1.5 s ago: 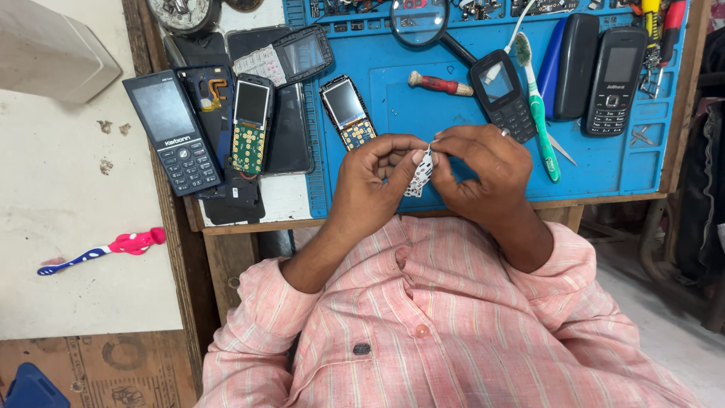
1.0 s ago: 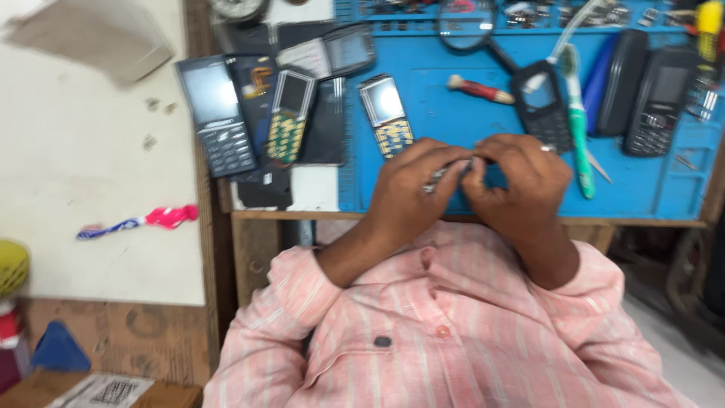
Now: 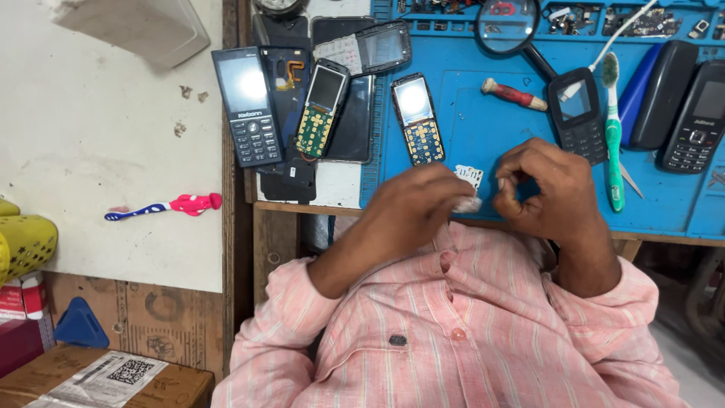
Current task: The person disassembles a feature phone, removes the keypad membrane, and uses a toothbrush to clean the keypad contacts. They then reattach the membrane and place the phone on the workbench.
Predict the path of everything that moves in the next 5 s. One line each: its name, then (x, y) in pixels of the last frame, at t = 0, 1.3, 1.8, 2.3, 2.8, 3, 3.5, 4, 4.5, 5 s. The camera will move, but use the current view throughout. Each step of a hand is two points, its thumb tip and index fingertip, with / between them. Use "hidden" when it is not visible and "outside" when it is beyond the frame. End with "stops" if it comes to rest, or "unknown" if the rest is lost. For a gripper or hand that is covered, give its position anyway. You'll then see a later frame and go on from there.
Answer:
silvery white keypad dome membrane: (466, 204) (310, 126) (316, 139) (317, 117) (308, 112) stops
left hand: (460, 202)/(469, 193) (291, 118)/(284, 92) (305, 133)/(290, 78) (307, 141)/(318, 61) (327, 144)/(281, 58) (346, 139)/(305, 69) (453, 202)/(455, 176) (453, 208)/(459, 179) (448, 192)/(451, 180) (448, 190)/(451, 179)
right hand: (503, 179)/(505, 174) (506, 173)/(507, 169) (505, 175)/(507, 169) (506, 174)/(506, 169) (507, 175)/(507, 170) (515, 172)/(518, 168) (526, 166)/(528, 164) (489, 164)/(491, 157) (478, 167)/(480, 160) (480, 165)/(477, 161)

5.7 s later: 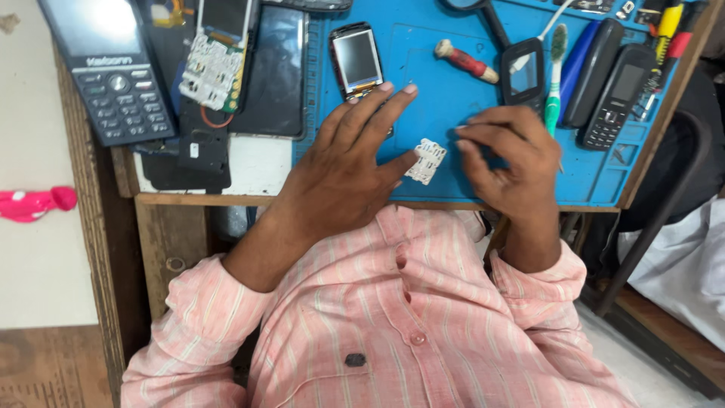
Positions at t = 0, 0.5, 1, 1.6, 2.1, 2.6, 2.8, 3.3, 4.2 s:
green and white toothbrush: (553, 102) (553, 102) (549, 88) (483, 139) stops
metal tweezers: (559, 146) (559, 146) (552, 123) (566, 145) (663, 161) (515, 184) (479, 178) stops
left hand: (402, 176)/(410, 160) (400, 163)/(425, 137) (398, 171)/(422, 144) (396, 174)/(416, 149) (399, 173)/(415, 155) (396, 178)/(412, 155) (398, 178)/(410, 156) stops
right hand: (465, 143)/(468, 134) (589, 155)/(599, 139) (559, 133)/(566, 132) (572, 161)/(585, 166) (590, 163)/(636, 126) (489, 162)/(498, 159) (449, 158)/(460, 153) (437, 155)/(454, 156) (438, 151)/(456, 153)

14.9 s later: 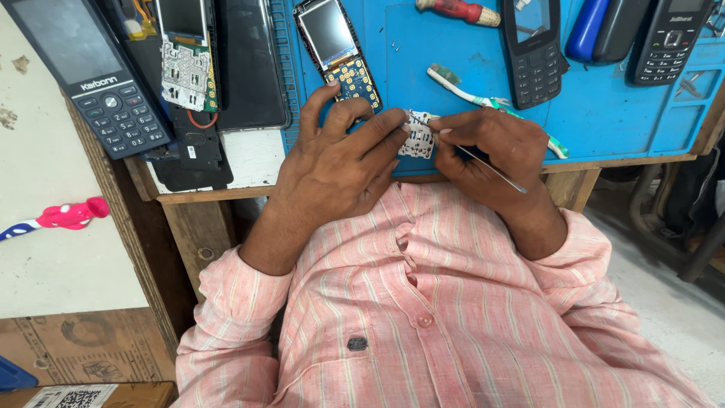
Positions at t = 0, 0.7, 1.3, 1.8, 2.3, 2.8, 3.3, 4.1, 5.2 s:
metal tweezers: (473, 156) (479, 142) (486, 143) (484, 151) (474, 155) (468, 160) stops
left hand: (393, 162)/(402, 135) (394, 163)/(403, 136) (396, 162)/(403, 137) (398, 163)/(402, 135) (397, 162)/(401, 134) (409, 161)/(403, 121) (411, 140)/(412, 105) (412, 142)/(411, 116) (407, 142)/(405, 116)
right hand: (436, 134)/(450, 136) (436, 121)/(452, 121) (439, 122)/(453, 122) (436, 128)/(454, 129) (433, 133)/(450, 135) (435, 141)/(448, 140) stops

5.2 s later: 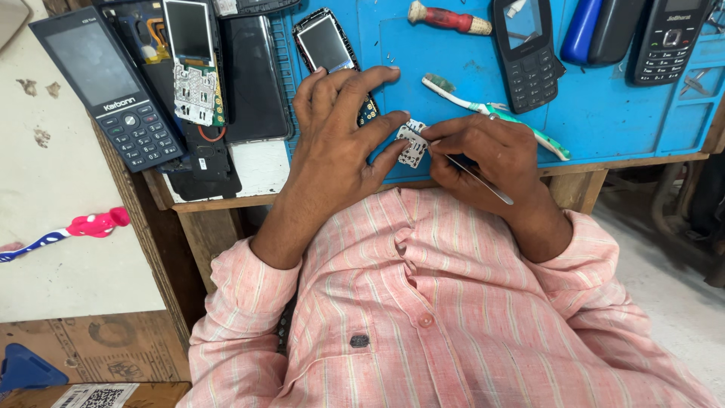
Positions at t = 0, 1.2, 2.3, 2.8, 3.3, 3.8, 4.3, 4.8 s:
left hand: (406, 148)/(402, 123) (404, 151)/(401, 126) (405, 153)/(400, 127) (402, 153)/(397, 127) (391, 147)/(398, 131) stops

